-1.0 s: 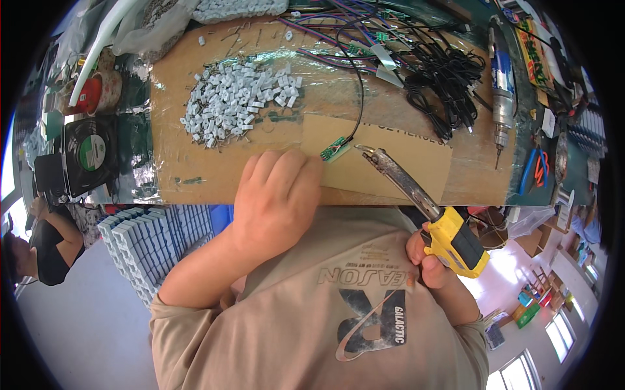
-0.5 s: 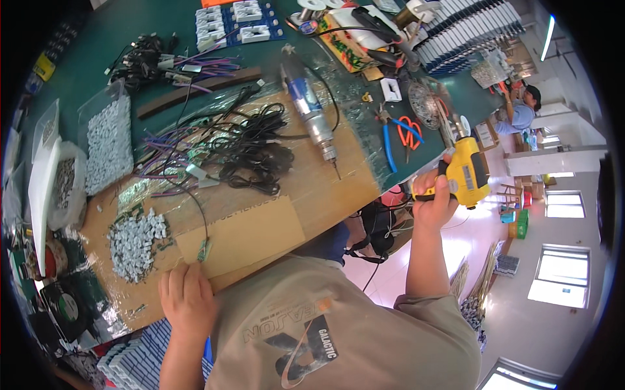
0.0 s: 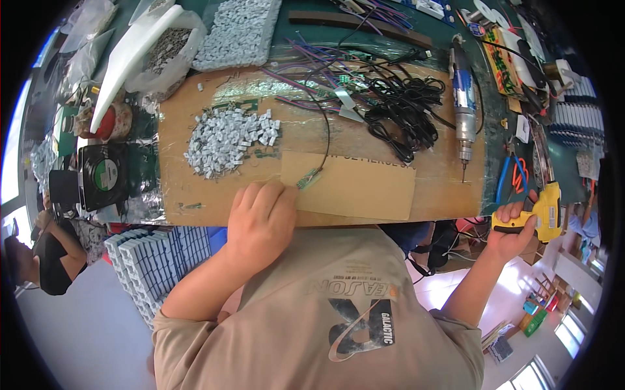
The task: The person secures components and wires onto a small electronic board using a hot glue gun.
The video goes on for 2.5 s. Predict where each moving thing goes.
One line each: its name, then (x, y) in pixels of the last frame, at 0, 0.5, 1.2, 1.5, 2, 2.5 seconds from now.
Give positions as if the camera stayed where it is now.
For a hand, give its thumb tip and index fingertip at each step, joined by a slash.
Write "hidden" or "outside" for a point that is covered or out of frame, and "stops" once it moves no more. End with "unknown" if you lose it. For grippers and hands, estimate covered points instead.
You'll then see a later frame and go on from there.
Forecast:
yellow soldering gun: (548, 207) (527, 181) (530, 177) (529, 175) (529, 175) hidden
left hand: (286, 204)/(294, 188) (284, 209)/(293, 191) (284, 212)/(292, 192) stops
right hand: (535, 218)/(531, 193) (528, 211)/(502, 169) (530, 202)/(508, 165) stops

